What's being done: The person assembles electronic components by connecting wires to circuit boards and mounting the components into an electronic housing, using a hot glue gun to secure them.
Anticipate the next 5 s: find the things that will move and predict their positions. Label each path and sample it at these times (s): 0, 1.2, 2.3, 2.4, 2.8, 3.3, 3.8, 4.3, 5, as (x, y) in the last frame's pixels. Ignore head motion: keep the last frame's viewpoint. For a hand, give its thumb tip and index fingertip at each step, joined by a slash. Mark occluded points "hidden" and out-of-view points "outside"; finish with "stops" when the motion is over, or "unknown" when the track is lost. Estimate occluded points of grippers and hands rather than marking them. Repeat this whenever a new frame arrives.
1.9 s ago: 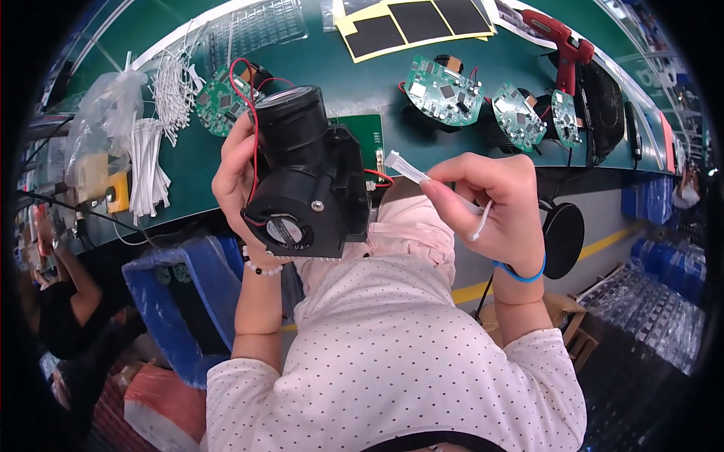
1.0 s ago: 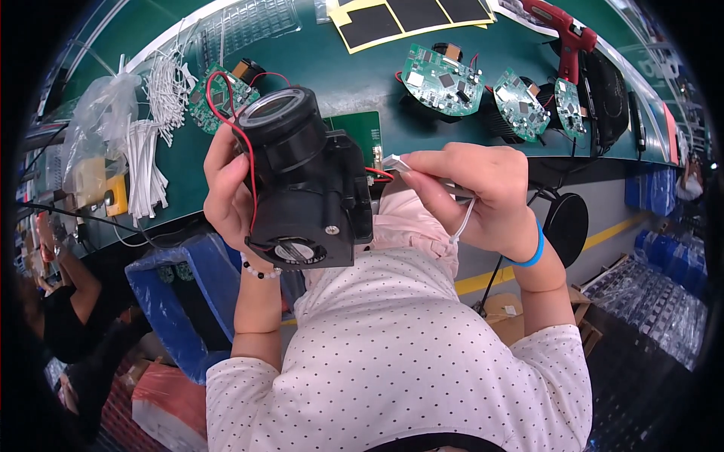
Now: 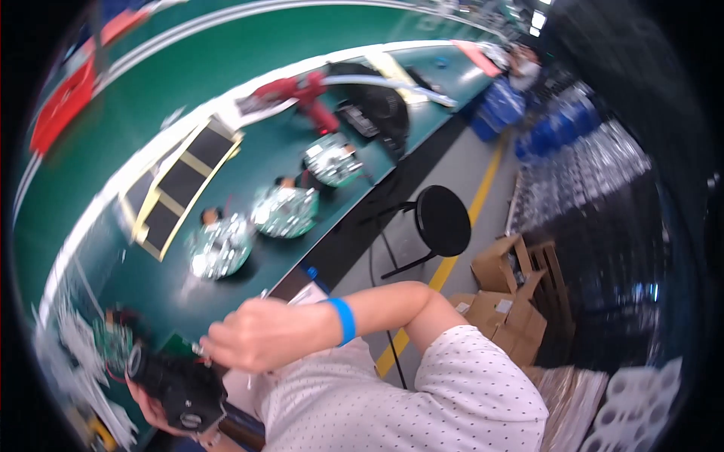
black lens assembly with green circuit board: (181, 386) (200, 390) outside outside outside outside outside stops
white ribbon cable: (201, 349) (221, 362) (234, 403) (238, 408) (243, 405) (249, 405) stops
thin white connector wire: hidden (246, 370) (281, 435) (290, 436) (286, 435) (297, 432) (295, 410) (284, 419) (284, 421)
left hand: (172, 391)/(131, 384) (166, 405)/(139, 381) outside outside outside outside outside outside outside
right hand: (230, 359)/(209, 343) (232, 368)/(243, 362) (261, 400)/(251, 396) (262, 405)/(245, 396) (265, 407)/(250, 398) (270, 404)/(258, 400) (262, 418)/(239, 414) (258, 410)/(235, 407) (262, 411)/(244, 409)

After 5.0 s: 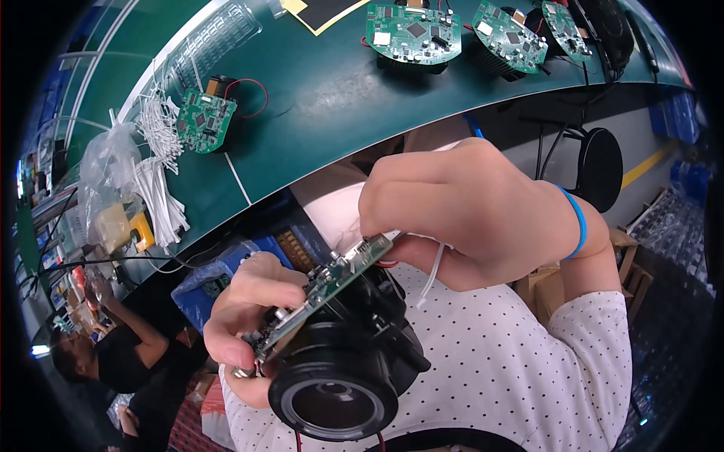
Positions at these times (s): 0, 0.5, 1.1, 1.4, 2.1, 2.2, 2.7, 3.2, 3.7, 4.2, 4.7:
black lens assembly with green circuit board: (342, 339) (303, 236) (309, 223) (310, 231) (293, 274) (294, 279) (300, 298) (314, 305) (334, 319) (289, 244) (297, 86)
white ribbon cable: (393, 236) (366, 172) (388, 161) (369, 175) (396, 189) (397, 196) (399, 201) (401, 207) (403, 214) (339, 189) (237, 41)
thin white connector wire: (432, 275) (416, 158) (367, 133) (400, 186) (341, 195) (341, 201) (328, 207) (323, 217) (274, 104) (259, 63) (251, 43)
left hand: (313, 334)/(300, 371) (295, 264)/(284, 262) (298, 251)/(240, 230) (295, 269)/(242, 244) (265, 309)/(259, 270) (258, 312)/(262, 274) (227, 322)/(261, 319) (202, 299)/(240, 338) (305, 334)/(273, 338) (318, 278)/(265, 251) (271, 96)/(318, 67)
right hand: (401, 246)/(383, 231) (383, 188)/(362, 118) (402, 124)/(397, 125) (398, 165)/(401, 155) (381, 197)/(390, 193) (377, 204)/(392, 201) (374, 213)/(389, 214) (376, 215)/(381, 209) (378, 229)/(378, 218) (390, 186)/(368, 158) (320, 148)/(297, 93)

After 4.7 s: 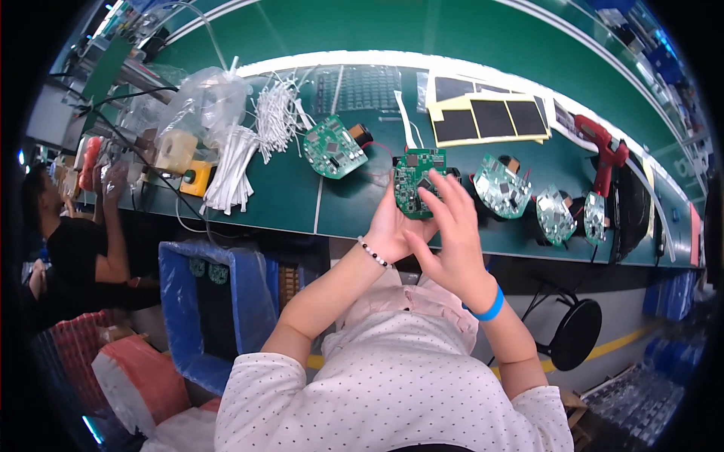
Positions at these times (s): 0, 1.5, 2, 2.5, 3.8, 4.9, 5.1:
black lens assembly with green circuit board: (420, 182) (421, 160) stops
black lens assembly with green circuit board: (501, 186) (501, 186) (501, 186) (501, 186) (501, 186) (509, 203) (512, 204)
thin white connector wire: (417, 133) (388, 128) stops
white ribbon cable: hidden hidden hidden hidden (294, 157) (524, 226) (537, 234)
right hand: (414, 234)/(427, 192) (424, 289)/(427, 266) unknown

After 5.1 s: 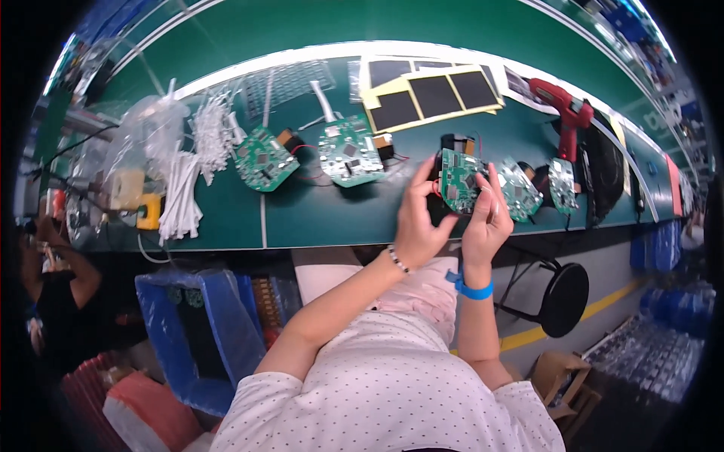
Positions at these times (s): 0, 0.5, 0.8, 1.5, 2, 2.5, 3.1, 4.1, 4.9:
black lens assembly with green circuit board: (462, 180) (472, 215) (441, 217) (375, 264) (369, 282) (377, 288) (378, 300) (341, 334) (342, 343)
white ribbon cable: hidden hidden hidden (433, 254) (429, 276) (434, 283) (421, 280) (419, 298) (427, 298)
white ribbon cable: (496, 207) (417, 298) (412, 291) (452, 277) (448, 309) (452, 322) (430, 319) (442, 327) (452, 325)
left hand: (456, 209)/(437, 183) (476, 245)/(423, 131) (448, 258)/(434, 164) (364, 287)/(361, 264) (347, 327)/(310, 259) (362, 327)/(340, 296) (365, 339)/(352, 305) (273, 400)/(300, 313) (268, 395)/(270, 332)
right hand: (484, 188)/(477, 176) (457, 238)/(433, 197) (441, 227)/(432, 201) (443, 261)/(438, 260) (436, 289)/(443, 290) (441, 296)/(453, 296) (433, 302)/(439, 301) (405, 308)/(413, 282) (411, 297)/(411, 281)

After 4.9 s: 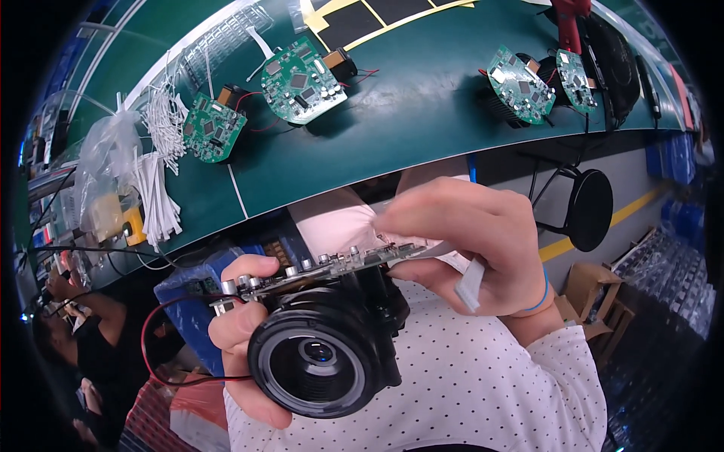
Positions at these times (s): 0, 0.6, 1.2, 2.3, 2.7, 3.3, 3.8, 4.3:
black lens assembly with green circuit board: (326, 333) (299, 316) (196, 338) (194, 331) (206, 303) (316, 249) (329, 255) (329, 257)
white ribbon cable: (430, 249) (404, 239) (201, 275) (182, 264) (229, 235) (407, 227) hidden hidden
white ribbon cable: (471, 284) (443, 268) (150, 179) (142, 86) (143, 74) (451, 244) (431, 238) (423, 254)
thin white connector wire: hidden hidden hidden (169, 86) (188, 110) (399, 209) (427, 219) (382, 205)
left hand: (256, 410)/(228, 346) (226, 400)/(242, 269) (222, 331)/(181, 356) (227, 321)/(185, 349) (264, 300)/(184, 324) (327, 265)/(314, 271) (338, 282)/(327, 279) (342, 287)/(334, 309)
right hand: (410, 249)/(402, 232) (409, 248)/(383, 229) (131, 197)/(180, 167) (145, 106)/(150, 97) (135, 159)/(149, 144) (394, 219)/(401, 215) (396, 221)/(406, 228) (388, 215)/(402, 227)

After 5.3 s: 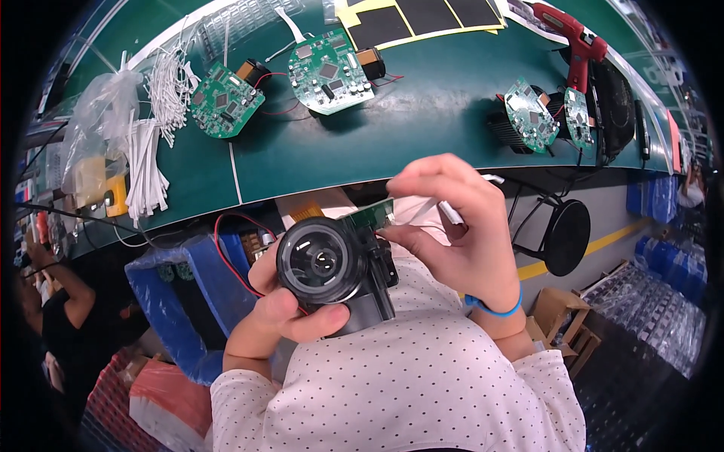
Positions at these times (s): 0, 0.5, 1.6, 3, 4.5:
black lens assembly with green circuit board: (337, 266) (342, 271) (438, 79) stops
black lens assembly with green circuit board: (529, 115) (529, 115) (529, 115) (320, 186) (352, 215)
white ribbon cable: (424, 210) (477, 170) (404, 14) stops
white ribbon cable: (450, 212) (464, 225) hidden (479, 183) (438, 189)
left hand: (343, 305)/(338, 336) (341, 291)/(350, 320) (386, 101)/(445, 118) (256, 181)/(250, 111) (245, 258)/(264, 160)
right hand: (391, 224)/(404, 194) (402, 233)/(411, 223) (495, 115)/(532, 91) (488, 180)/(470, 176) (453, 204)/(468, 202)

